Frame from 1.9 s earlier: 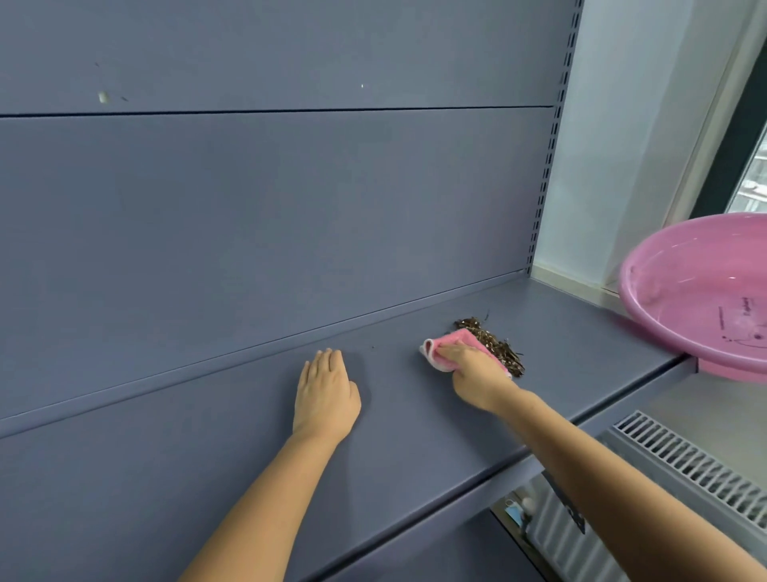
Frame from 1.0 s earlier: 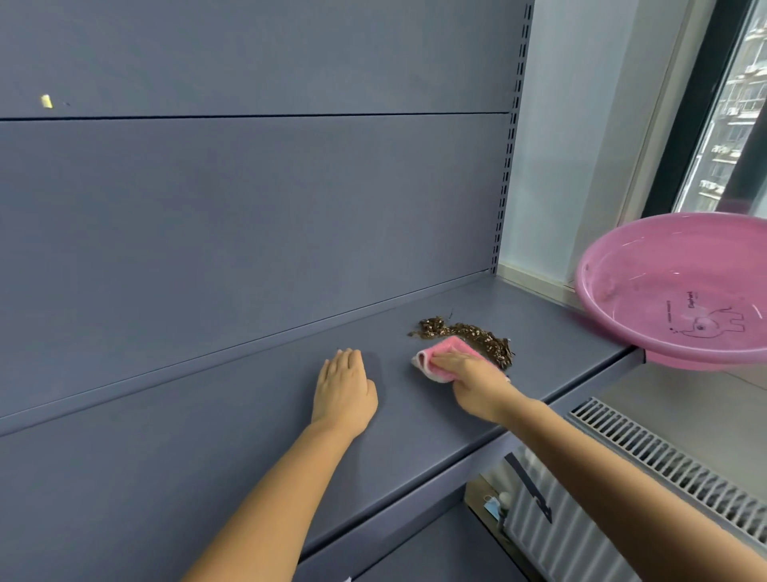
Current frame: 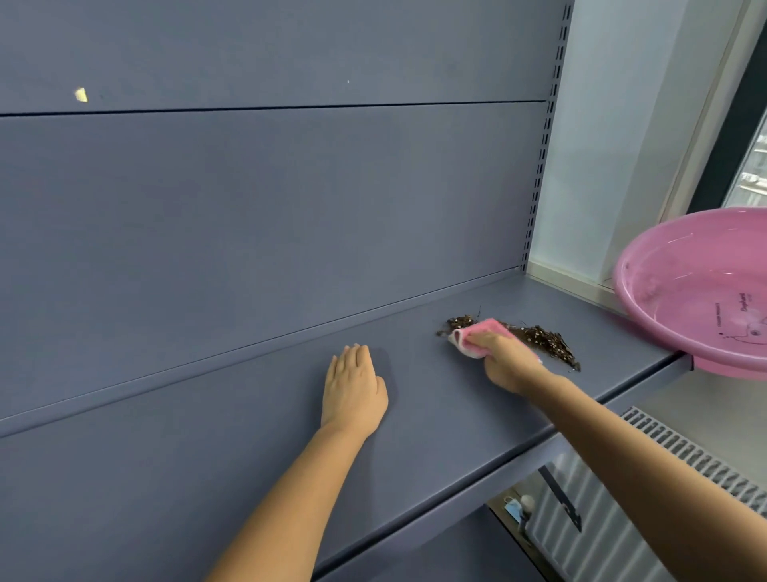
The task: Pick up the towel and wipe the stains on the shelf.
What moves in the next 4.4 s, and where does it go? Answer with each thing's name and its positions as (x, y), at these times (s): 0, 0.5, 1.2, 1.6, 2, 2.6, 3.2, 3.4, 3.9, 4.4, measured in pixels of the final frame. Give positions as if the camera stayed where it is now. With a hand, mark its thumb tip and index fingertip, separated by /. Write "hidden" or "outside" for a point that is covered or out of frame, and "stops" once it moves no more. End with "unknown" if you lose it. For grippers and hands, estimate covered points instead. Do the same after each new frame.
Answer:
pink folded towel: (479, 336) (414, 339) (410, 349) (467, 330) (363, 350) (447, 317) (432, 325) (464, 314) (436, 324) (495, 332)
pile of brown debris: (527, 337) (516, 333) (530, 335) (530, 335) (530, 335) (530, 335) (530, 335) (535, 337) (548, 328) (545, 329)
left hand: (365, 368)/(358, 335) (364, 368)/(359, 333) (364, 367)/(357, 333) (361, 368)/(354, 335) (349, 361)/(338, 331) (380, 341)/(369, 313) (389, 343)/(377, 311) (389, 344)/(378, 313) (393, 343)/(382, 314) (458, 327)/(442, 310)
right hand: (490, 352)/(463, 342) (419, 354)/(395, 332) (421, 373)/(392, 367) (465, 345)/(448, 335) (379, 355)/(356, 356) (458, 337)/(439, 332) (432, 339)/(414, 327) (465, 329)/(445, 311) (456, 336)/(433, 326) (500, 356)/(474, 348)

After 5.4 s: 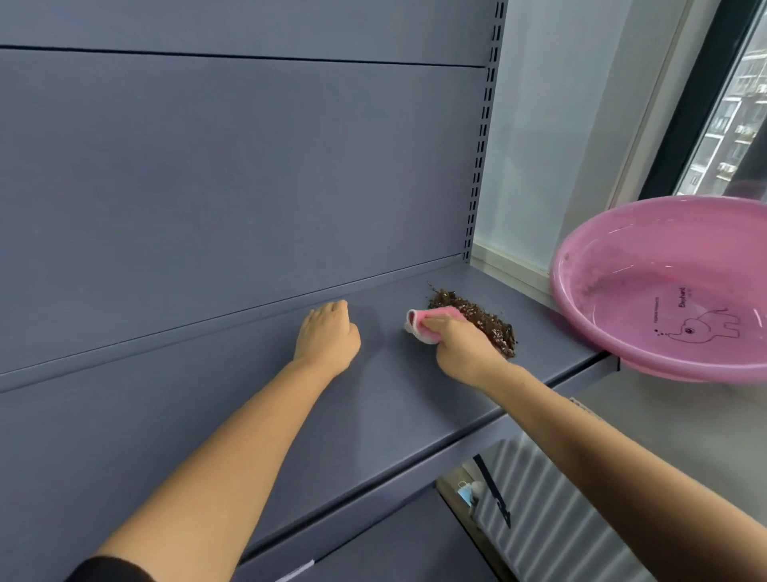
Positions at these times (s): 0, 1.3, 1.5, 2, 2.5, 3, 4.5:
pink folded towel: (431, 322) (374, 347) (428, 322) (438, 356) (458, 304) (431, 309) (432, 275)
pile of brown debris: (479, 319) (483, 318) (483, 318) (483, 318) (491, 310) (499, 303) hidden
left hand: (338, 323)/(337, 310) (319, 323)/(319, 316) (322, 323)/(322, 317) (361, 316)/(359, 311) (361, 318)/(359, 312) (363, 320)/(360, 314) (391, 306)/(384, 298)
right hand: (452, 350)/(428, 343) (381, 376)/(353, 387) (442, 343)/(421, 350) (473, 374)/(422, 356) (488, 314)/(448, 301) (447, 328)/(421, 345) (463, 287)/(430, 281)

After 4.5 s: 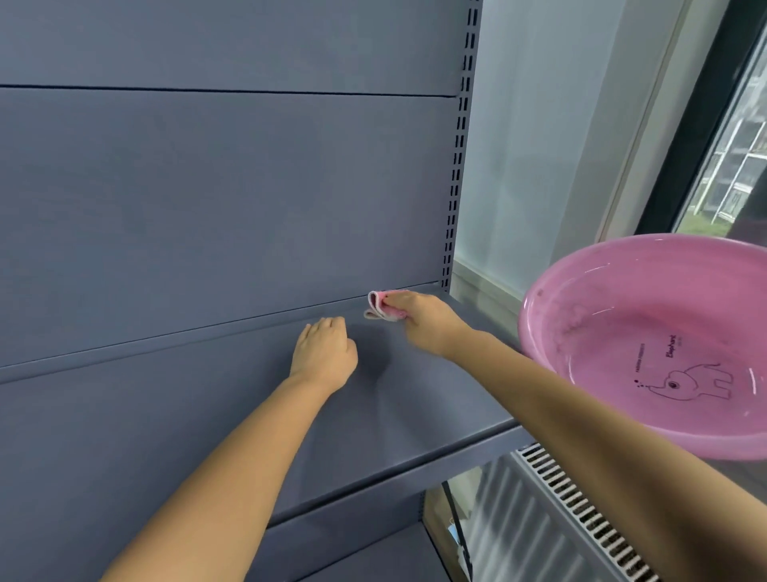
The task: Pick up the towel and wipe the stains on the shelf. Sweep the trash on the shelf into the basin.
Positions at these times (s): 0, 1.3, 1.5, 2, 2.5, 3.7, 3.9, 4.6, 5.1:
pink folded towel: (385, 305) (575, 300) (581, 297) (596, 299) (548, 302) (510, 306) (470, 283) (408, 298) (419, 329)
pink plastic basin: (659, 346) (747, 354) (754, 356) outside outside (623, 465) (611, 442) (574, 405) (566, 393)
left hand: (336, 335)/(336, 325) (575, 385)/(552, 390) (625, 411)/(601, 411) (670, 442)/(647, 420) (675, 481)/(690, 478) (527, 531)/(506, 505) (519, 507)/(498, 485) (506, 480)/(493, 467) (502, 470)/(495, 464)
right hand: (414, 320)/(385, 311) (627, 302)/(568, 299) (631, 301)/(583, 306) (642, 304)/(585, 301) (591, 307)/(544, 303) (542, 304)/(497, 301) (494, 282)/(458, 282) (433, 289)/(400, 299) (437, 308)/(411, 328)

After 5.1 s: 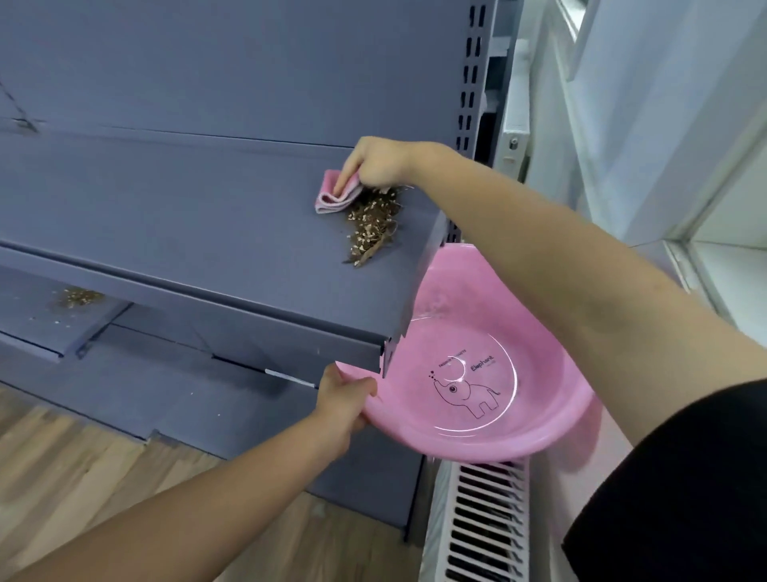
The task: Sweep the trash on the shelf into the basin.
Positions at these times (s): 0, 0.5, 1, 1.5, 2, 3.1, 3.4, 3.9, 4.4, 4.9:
pink folded towel: (338, 192) (348, 237) (408, 256) (388, 172) (359, 248) (442, 249) (400, 156) (320, 175) (427, 206) (409, 199)
pink plastic basin: (470, 358) (476, 356) (471, 355) (474, 358) (470, 361) (471, 367) (468, 364) (456, 365) (451, 362) (463, 362)
pile of brown debris: (373, 222) (395, 254) (427, 391) (440, 389) (435, 390) (434, 392) (430, 396) (418, 396) (418, 395) (428, 389)
left hand: (369, 389)/(360, 377) (369, 392)/(365, 371) (367, 390)/(361, 370) (368, 394)/(358, 375) (366, 393)/(354, 373) (363, 391)/(352, 367) (357, 392)/(349, 373) (344, 388)/(336, 374) (342, 389)/(336, 369) (358, 391)/(351, 372)
right hand: (372, 175)/(335, 189) (399, 217)/(358, 238) (468, 228)/(422, 259) (426, 166)/(384, 165) (407, 234)/(361, 249) (491, 234)/(440, 254) (447, 153)/(393, 147) (331, 181)/(314, 198) (479, 181)/(420, 190) (443, 204)/(405, 202)

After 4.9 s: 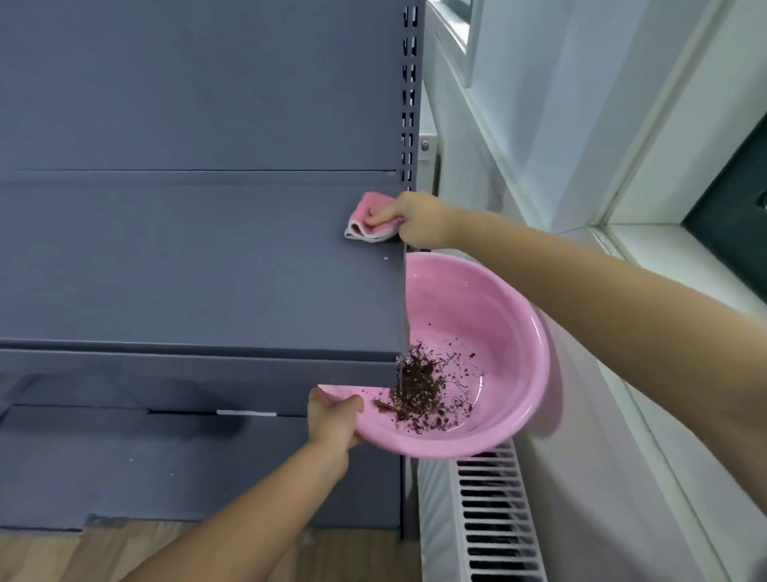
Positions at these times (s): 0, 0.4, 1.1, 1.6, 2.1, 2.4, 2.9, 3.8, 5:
pink folded towel: (373, 217) (373, 230) (372, 231) (371, 231) (371, 231) (371, 232) (356, 235) (397, 234) (415, 264)
pink plastic basin: (446, 358) (443, 355) (442, 370) (447, 385) stops
pile of brown debris: (419, 390) (419, 389) (418, 403) (434, 421) stops
left hand: (355, 408)/(343, 392) (354, 407)/(343, 386) (360, 413)/(348, 398) (373, 444)/(359, 426) (382, 452)/(330, 418) (382, 448)/(330, 400) (380, 438)/(333, 400) stops
right hand: (406, 218)/(367, 220) (410, 233)/(367, 235) (413, 232)/(365, 234) (411, 232)/(364, 235) (414, 232)/(365, 234) (414, 232)/(365, 233) (401, 232)/(350, 235) (432, 211)/(386, 230) (474, 250)/(414, 265)

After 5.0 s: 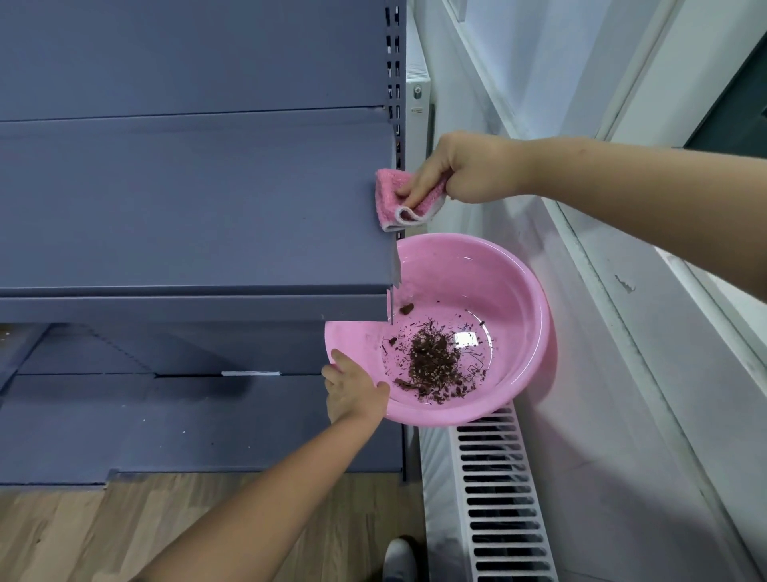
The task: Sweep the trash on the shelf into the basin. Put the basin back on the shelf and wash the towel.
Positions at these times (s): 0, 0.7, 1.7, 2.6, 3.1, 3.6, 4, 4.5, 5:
pink folded towel: (405, 199) (433, 262) (416, 372) hidden (154, 111) (212, 134) (226, 146) (237, 133) (154, 48)
pink plastic basin: (441, 330) (441, 333) (431, 467) outside (162, 240) (227, 204) (203, 210) (181, 222) (181, 222)
pile of brown debris: (434, 361) (435, 361) (399, 502) (367, 522) (234, 249) hidden hidden hidden hidden
left hand: (379, 381)/(330, 347) (367, 372)/(340, 369) (310, 435)/(314, 420) (132, 324)/(206, 242) (71, 183)/(115, 142) (116, 160)/(154, 129) (108, 110)/(147, 116) (194, 135)/(236, 23) (150, 81)/(49, 111)
right hand: (466, 180)/(404, 201) (463, 237)/(422, 253) (415, 371)/(406, 363) unknown

